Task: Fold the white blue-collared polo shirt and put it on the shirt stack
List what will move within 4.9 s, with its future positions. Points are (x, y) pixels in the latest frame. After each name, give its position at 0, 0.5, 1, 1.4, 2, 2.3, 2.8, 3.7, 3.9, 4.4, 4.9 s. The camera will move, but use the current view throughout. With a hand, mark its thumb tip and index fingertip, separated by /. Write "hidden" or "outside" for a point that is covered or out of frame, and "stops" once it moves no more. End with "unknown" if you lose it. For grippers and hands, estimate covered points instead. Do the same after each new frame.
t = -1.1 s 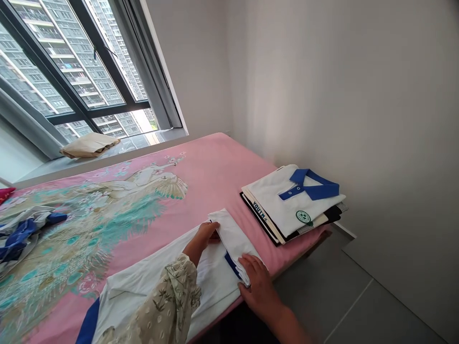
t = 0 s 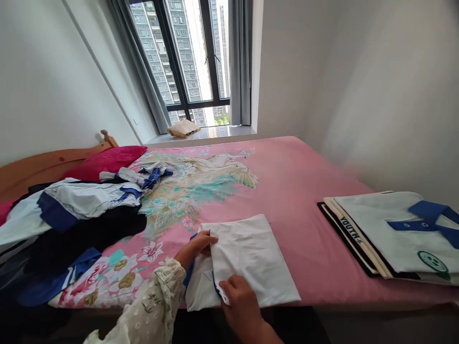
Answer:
white polo shirt with blue collar: (240, 262) (231, 264) (229, 263) (230, 266) (230, 267) (230, 266) (232, 260) (248, 253) (250, 253) (279, 197) (263, 237)
left hand: (223, 237)/(222, 235) (209, 240)/(210, 235) (193, 254)/(192, 252) (205, 315)/(206, 330) (209, 301)/(208, 296) (194, 307)/(191, 302) (216, 283)/(215, 261) (256, 224)/(273, 219) (257, 221)/(269, 226) (250, 163)/(251, 165) (227, 243)/(233, 243)
right hand: (231, 298)/(220, 286) (216, 299)/(203, 287) (234, 283)/(226, 279) (226, 304)/(216, 300) (240, 301)/(231, 289) (247, 299)/(241, 292) (276, 276)/(277, 267) (279, 272)/(277, 266) (276, 274)/(275, 264) (310, 203)/(307, 202) (286, 283)/(274, 272)

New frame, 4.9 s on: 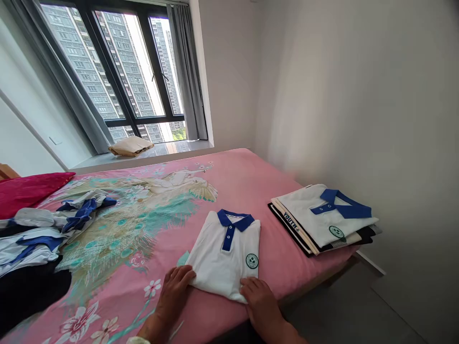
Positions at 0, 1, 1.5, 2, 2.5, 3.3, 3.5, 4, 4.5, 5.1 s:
white polo shirt with blue collar: (226, 256) (229, 289) stops
left hand: (188, 276)/(196, 274) (189, 293)/(193, 281) (203, 250)/(200, 259) (197, 247)/(194, 260) (202, 247)/(196, 255) (199, 257)/(192, 269) (199, 258)/(192, 269) (196, 266)/(187, 280) (196, 280)/(186, 293) (192, 294)/(187, 308)
right hand: (252, 298)/(239, 291) (267, 281)/(265, 273) (260, 240)/(260, 244) (263, 242)/(262, 252) (261, 242)/(263, 250) (262, 255)/(266, 263) (263, 256)/(268, 265) (265, 263)/(268, 275) (266, 272)/(270, 284) (269, 285)/(275, 298)

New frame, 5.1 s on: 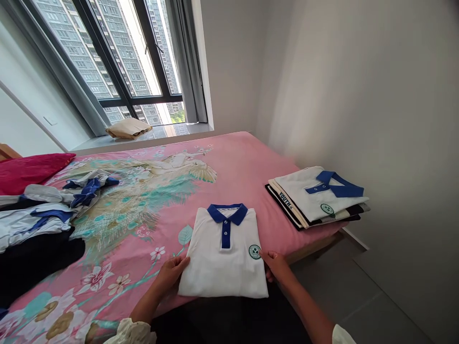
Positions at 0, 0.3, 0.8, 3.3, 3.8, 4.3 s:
white polo shirt with blue collar: (224, 253) (225, 253) (225, 253) (328, 184) stops
left hand: (190, 257)/(187, 268) (191, 269)/(186, 280) (198, 301)/(196, 319) (308, 186)/(295, 180) stops
right hand: (259, 252)/(264, 262) (260, 264)/(266, 275) (259, 278)/(258, 278) unknown

